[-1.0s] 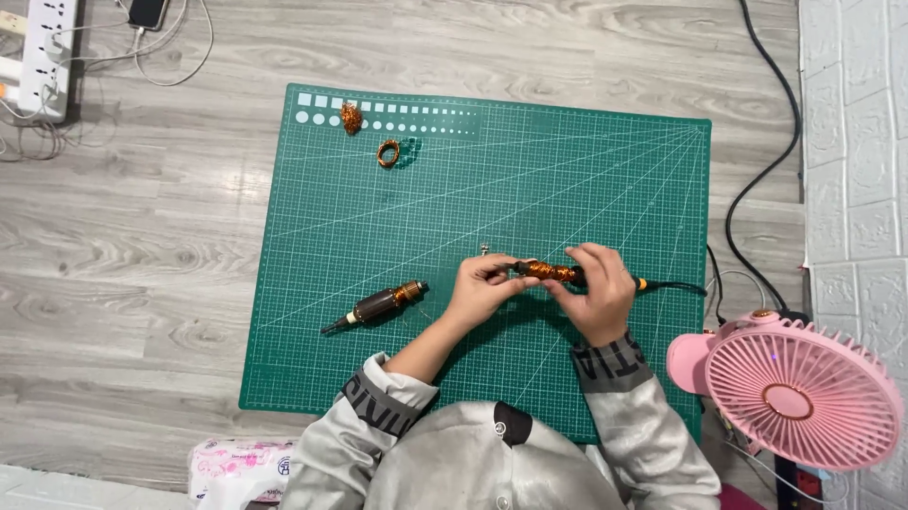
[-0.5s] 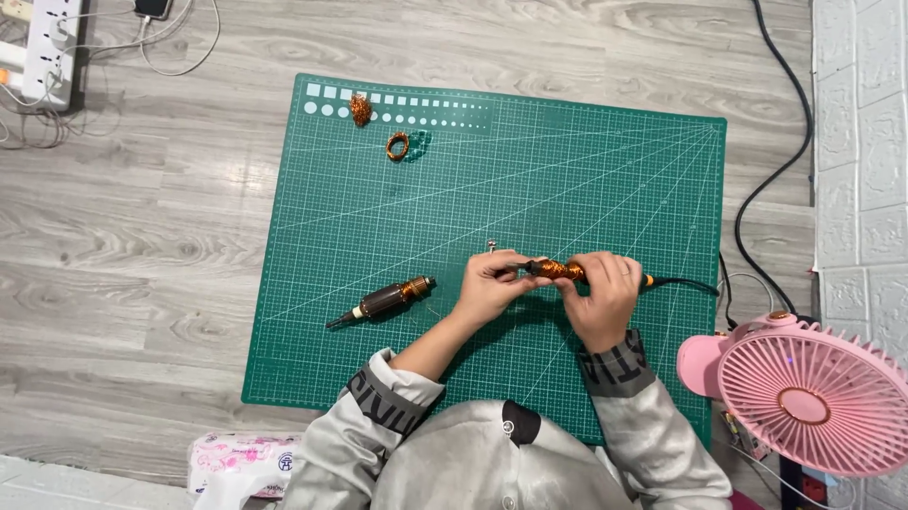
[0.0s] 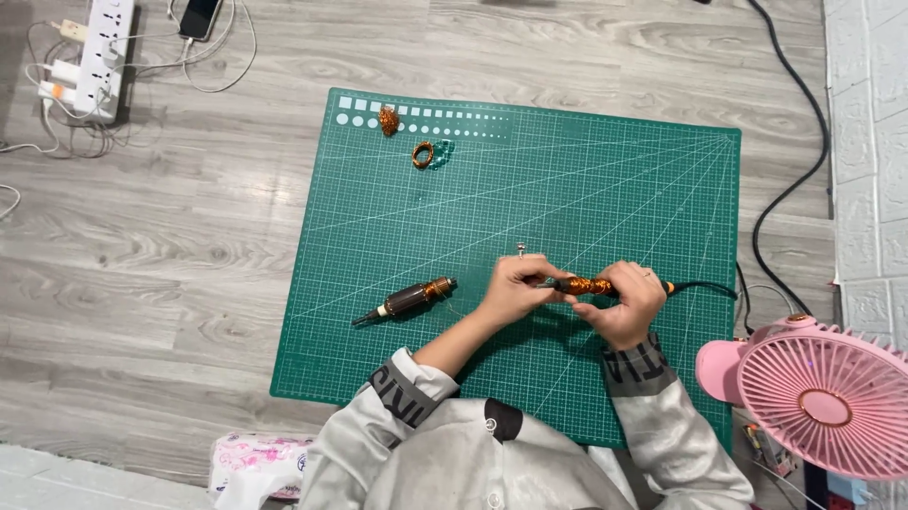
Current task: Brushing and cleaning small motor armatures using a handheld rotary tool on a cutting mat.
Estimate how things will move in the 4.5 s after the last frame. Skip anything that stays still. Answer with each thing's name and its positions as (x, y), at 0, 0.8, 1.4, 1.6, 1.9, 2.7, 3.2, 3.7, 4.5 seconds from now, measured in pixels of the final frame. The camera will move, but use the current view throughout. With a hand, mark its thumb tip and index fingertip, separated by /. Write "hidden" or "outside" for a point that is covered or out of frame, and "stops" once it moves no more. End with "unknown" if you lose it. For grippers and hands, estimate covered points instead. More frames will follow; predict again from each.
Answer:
corded rotary tool with copper-wrapped body: (613, 288) (614, 285) (599, 292) (608, 286) (608, 272) stops
dark motor armature with copper windings: (409, 300) (409, 300) (409, 300) (409, 300) (409, 300) (409, 300) (409, 300) (409, 300) (408, 245)
left hand: (574, 296)/(567, 278) (554, 288)/(561, 284) (544, 282)/(540, 281) (558, 275)/(548, 276) (567, 275)/(567, 272) (544, 273)/(541, 252) (333, 141)/(314, 170) (329, 153)/(327, 188) (413, 260)/(433, 245)
right hand: (569, 312)/(596, 290) (560, 300)/(599, 292) (537, 310)/(582, 299) (546, 290)/(588, 290) (566, 265)/(601, 276) (563, 270)/(602, 275) stops

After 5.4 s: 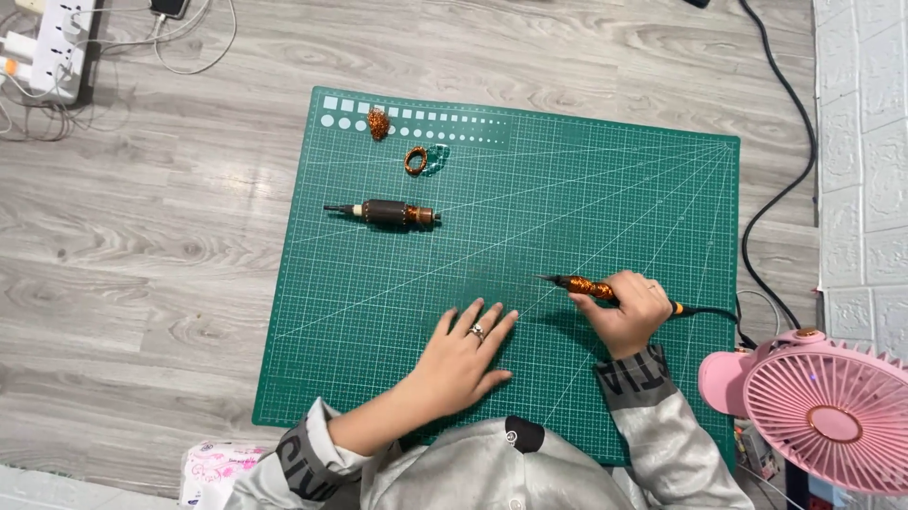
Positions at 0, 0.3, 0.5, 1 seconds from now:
dark motor armature with copper windings: (387, 214) (387, 214) (387, 214) (308, 307)
left hand: (508, 361)/(512, 308) (460, 343)/(464, 308) (401, 275)/(410, 241) (306, 322)/(340, 289)

